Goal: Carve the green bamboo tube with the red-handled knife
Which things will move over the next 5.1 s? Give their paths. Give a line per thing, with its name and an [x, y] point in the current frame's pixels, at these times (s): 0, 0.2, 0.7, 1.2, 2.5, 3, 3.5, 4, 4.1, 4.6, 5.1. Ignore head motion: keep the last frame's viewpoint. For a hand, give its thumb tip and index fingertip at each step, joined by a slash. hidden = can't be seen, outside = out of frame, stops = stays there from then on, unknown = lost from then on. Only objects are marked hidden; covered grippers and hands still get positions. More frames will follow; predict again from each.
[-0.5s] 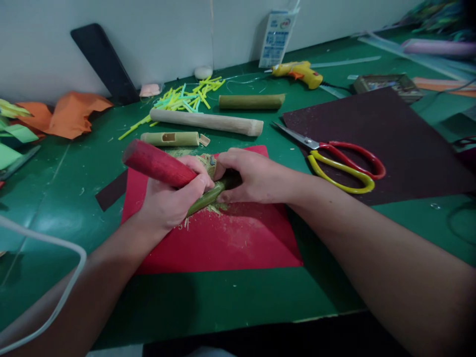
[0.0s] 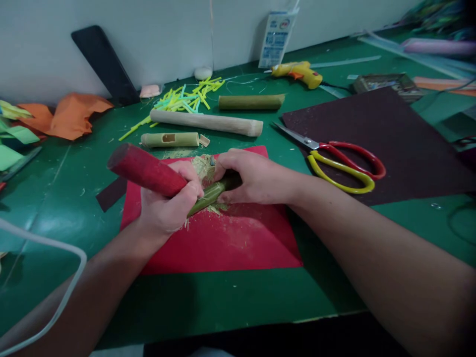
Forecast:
red-handled carving knife: [156, 176] [148, 179] [167, 178] [168, 182] [148, 184] [167, 181] [165, 176] [152, 182] [149, 182] [146, 178] [155, 169]
left hand: [196, 184]/[199, 197] [196, 181]/[200, 192] [212, 179]/[215, 186] [215, 181]/[217, 188] [195, 183]/[197, 195] [212, 178]/[216, 187] [209, 177]/[210, 190] [194, 180]/[197, 193] [192, 181]/[193, 194] [198, 172]/[198, 191] [201, 164]/[200, 186]

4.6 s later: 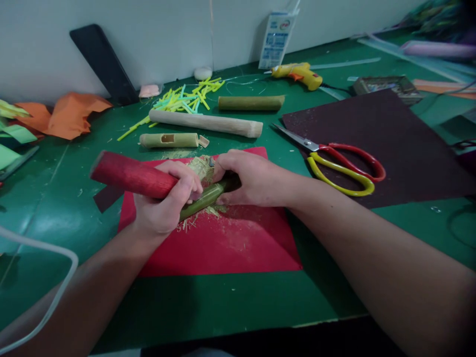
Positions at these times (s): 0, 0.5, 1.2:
red-handled carving knife: [143, 179] [152, 170] [161, 174]
left hand: [196, 173]/[196, 192] [199, 165]/[198, 188] [208, 178]/[207, 192]

